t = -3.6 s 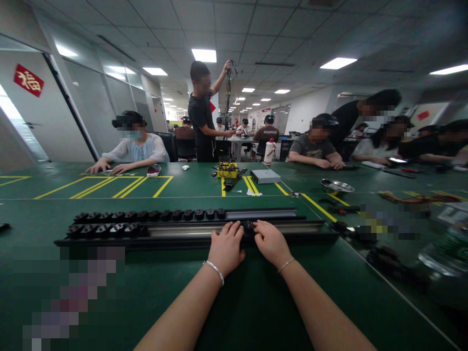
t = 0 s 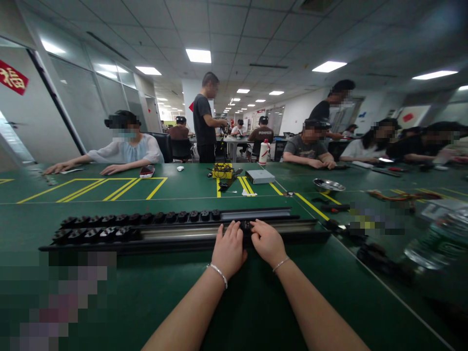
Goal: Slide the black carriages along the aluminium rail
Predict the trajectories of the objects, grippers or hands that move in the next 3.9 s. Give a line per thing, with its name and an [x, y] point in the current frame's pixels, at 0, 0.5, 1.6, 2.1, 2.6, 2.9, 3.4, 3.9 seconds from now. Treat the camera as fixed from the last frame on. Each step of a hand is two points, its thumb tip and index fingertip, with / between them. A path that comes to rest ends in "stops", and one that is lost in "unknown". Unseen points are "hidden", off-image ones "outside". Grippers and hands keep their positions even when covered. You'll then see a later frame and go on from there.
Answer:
right hand: [257, 233]/[249, 232] [257, 239]/[250, 233] [262, 245]/[252, 229] [263, 243]/[253, 229] [265, 243]/[254, 229] [266, 242]/[255, 229] [265, 242]/[256, 229] [262, 246]/[248, 228]

